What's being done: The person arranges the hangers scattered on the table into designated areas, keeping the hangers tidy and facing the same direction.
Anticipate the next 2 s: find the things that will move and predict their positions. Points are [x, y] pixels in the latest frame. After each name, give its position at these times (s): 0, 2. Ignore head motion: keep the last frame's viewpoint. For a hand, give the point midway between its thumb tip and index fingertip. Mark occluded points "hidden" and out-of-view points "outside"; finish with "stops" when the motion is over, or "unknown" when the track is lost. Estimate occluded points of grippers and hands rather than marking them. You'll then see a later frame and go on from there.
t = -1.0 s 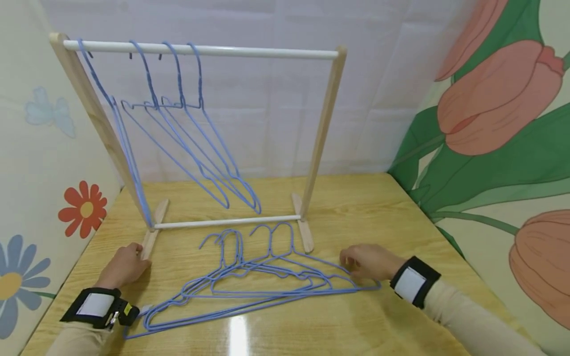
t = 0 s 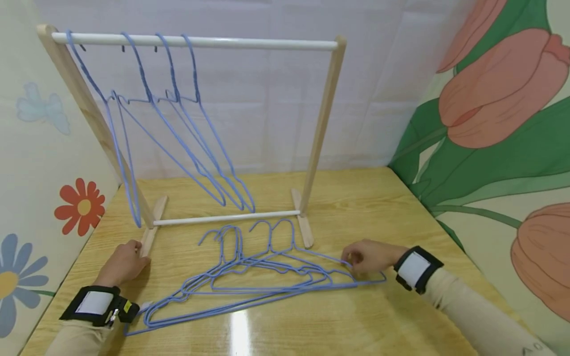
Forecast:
right hand: [359, 270] [369, 256]

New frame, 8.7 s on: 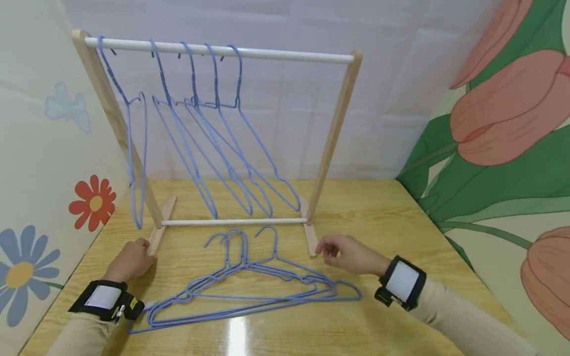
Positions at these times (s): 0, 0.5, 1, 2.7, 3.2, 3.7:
blue wire hanger: [275, 279] [275, 279] [275, 279] [279, 273] [279, 268] [276, 265]
right hand: [332, 257] [341, 276] [342, 281] [342, 276] [342, 264] [343, 266]

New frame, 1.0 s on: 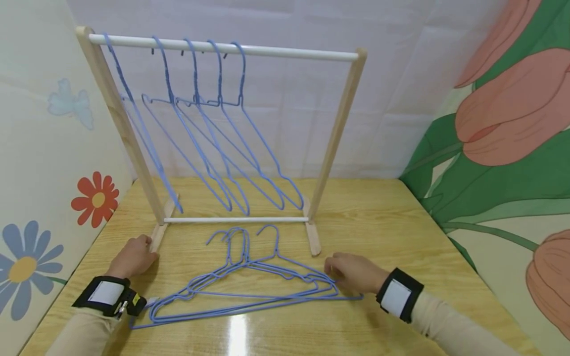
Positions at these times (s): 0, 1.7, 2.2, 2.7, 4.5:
blue wire hanger: [276, 277] [279, 272] [279, 266] [276, 264] [304, 190]
right hand: [343, 281] [343, 275] [343, 263] [344, 266] [367, 221]

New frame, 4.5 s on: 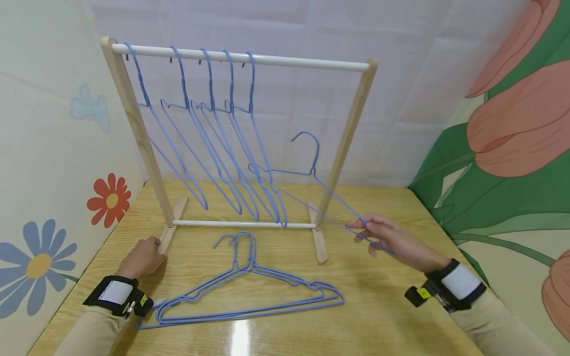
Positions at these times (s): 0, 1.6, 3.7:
blue wire hanger: [312, 196] [287, 132] hidden
right hand: [375, 228] [335, 173] unknown

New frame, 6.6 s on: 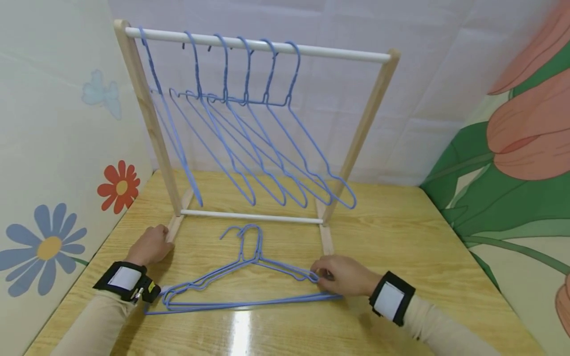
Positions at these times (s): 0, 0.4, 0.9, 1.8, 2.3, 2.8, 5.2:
blue wire hanger: [259, 281] [263, 281] [266, 279] [269, 278] [278, 259] [292, 242] [329, 128]
right hand: [327, 280] [328, 283] [331, 274] [340, 274] [347, 265] [358, 249] [378, 173]

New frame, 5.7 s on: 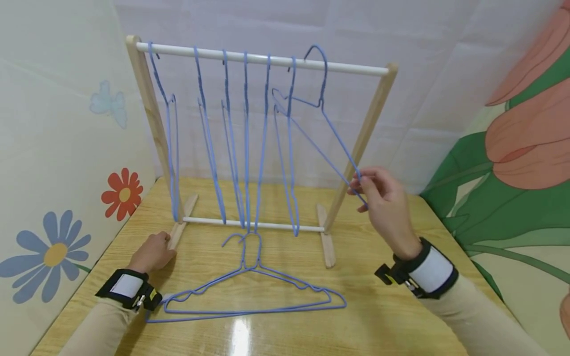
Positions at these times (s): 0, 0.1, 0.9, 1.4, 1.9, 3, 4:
blue wire hanger: [321, 135] [323, 135] [326, 142] [330, 144] [329, 148] [331, 153] [331, 153]
right hand: [371, 177] [372, 176] [371, 181] [369, 182] [371, 185] [358, 237] [325, 288]

